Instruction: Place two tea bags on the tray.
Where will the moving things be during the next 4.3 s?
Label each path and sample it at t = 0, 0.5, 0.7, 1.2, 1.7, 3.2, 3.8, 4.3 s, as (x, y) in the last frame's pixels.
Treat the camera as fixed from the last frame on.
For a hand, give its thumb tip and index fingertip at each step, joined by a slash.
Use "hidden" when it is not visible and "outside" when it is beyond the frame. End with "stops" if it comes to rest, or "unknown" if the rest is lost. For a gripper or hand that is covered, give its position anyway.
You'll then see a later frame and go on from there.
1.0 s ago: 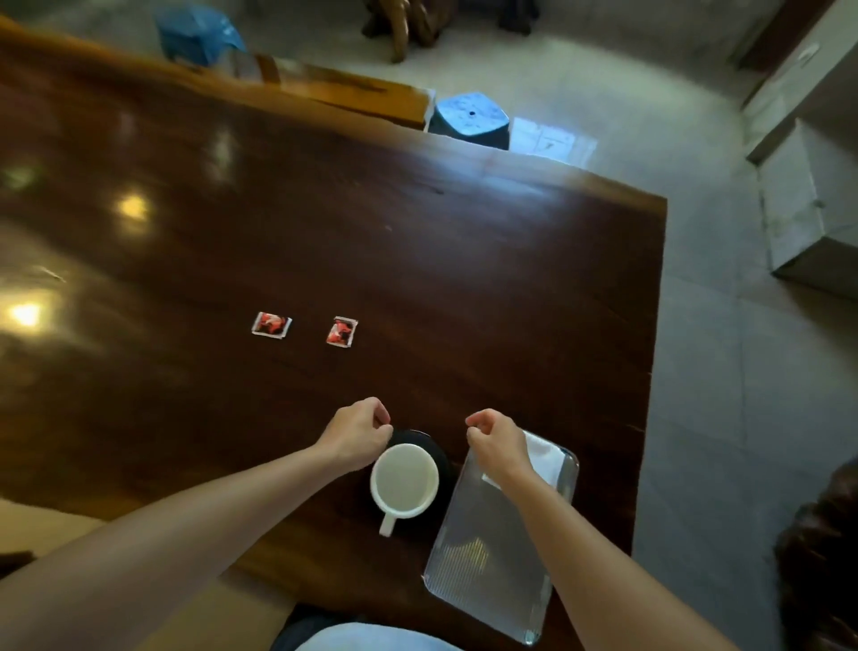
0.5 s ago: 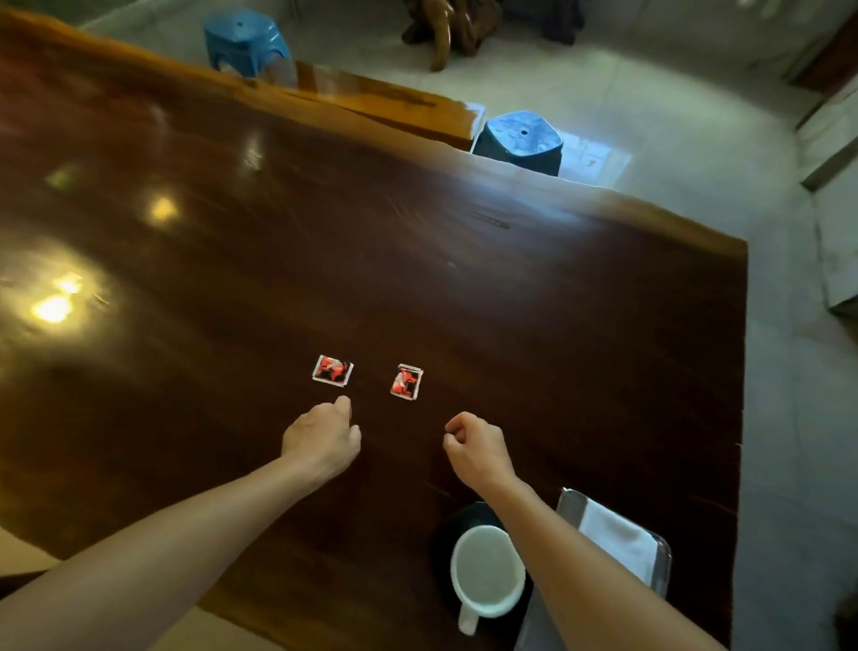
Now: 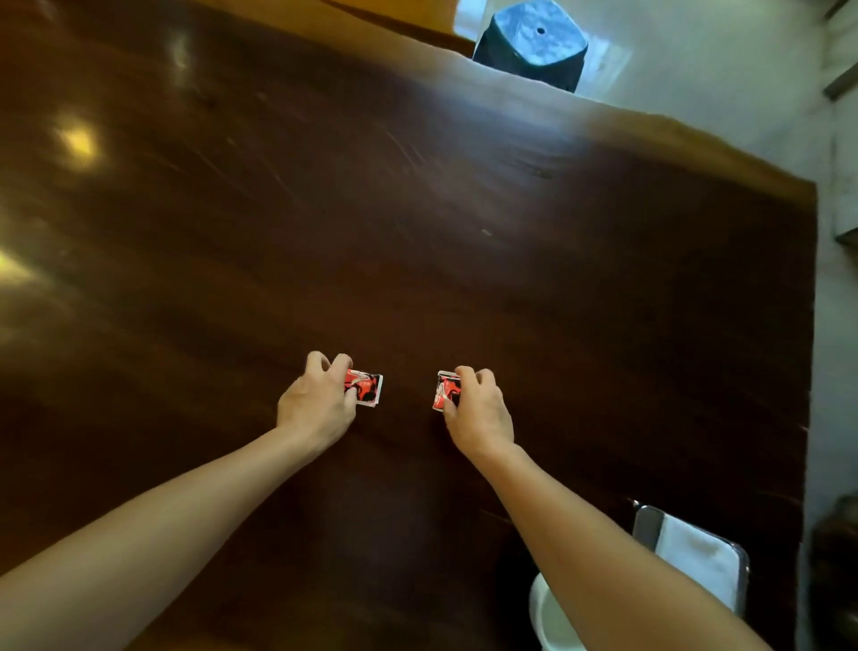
red and black tea bag packet: (361, 388) (365, 402) (382, 425) (497, 529) hidden outside (627, 649) (628, 646)
red and black tea bag packet: (448, 392) (444, 417) (451, 438) (547, 561) outside outside outside outside
left hand: (353, 386)/(346, 366) (359, 413)/(356, 399) (387, 442)/(377, 428) (508, 547)/(522, 546) outside outside outside outside
right hand: (446, 398)/(458, 369) (453, 430)/(453, 398) (458, 444)/(452, 427) (545, 568)/(550, 573) outside outside outside outside

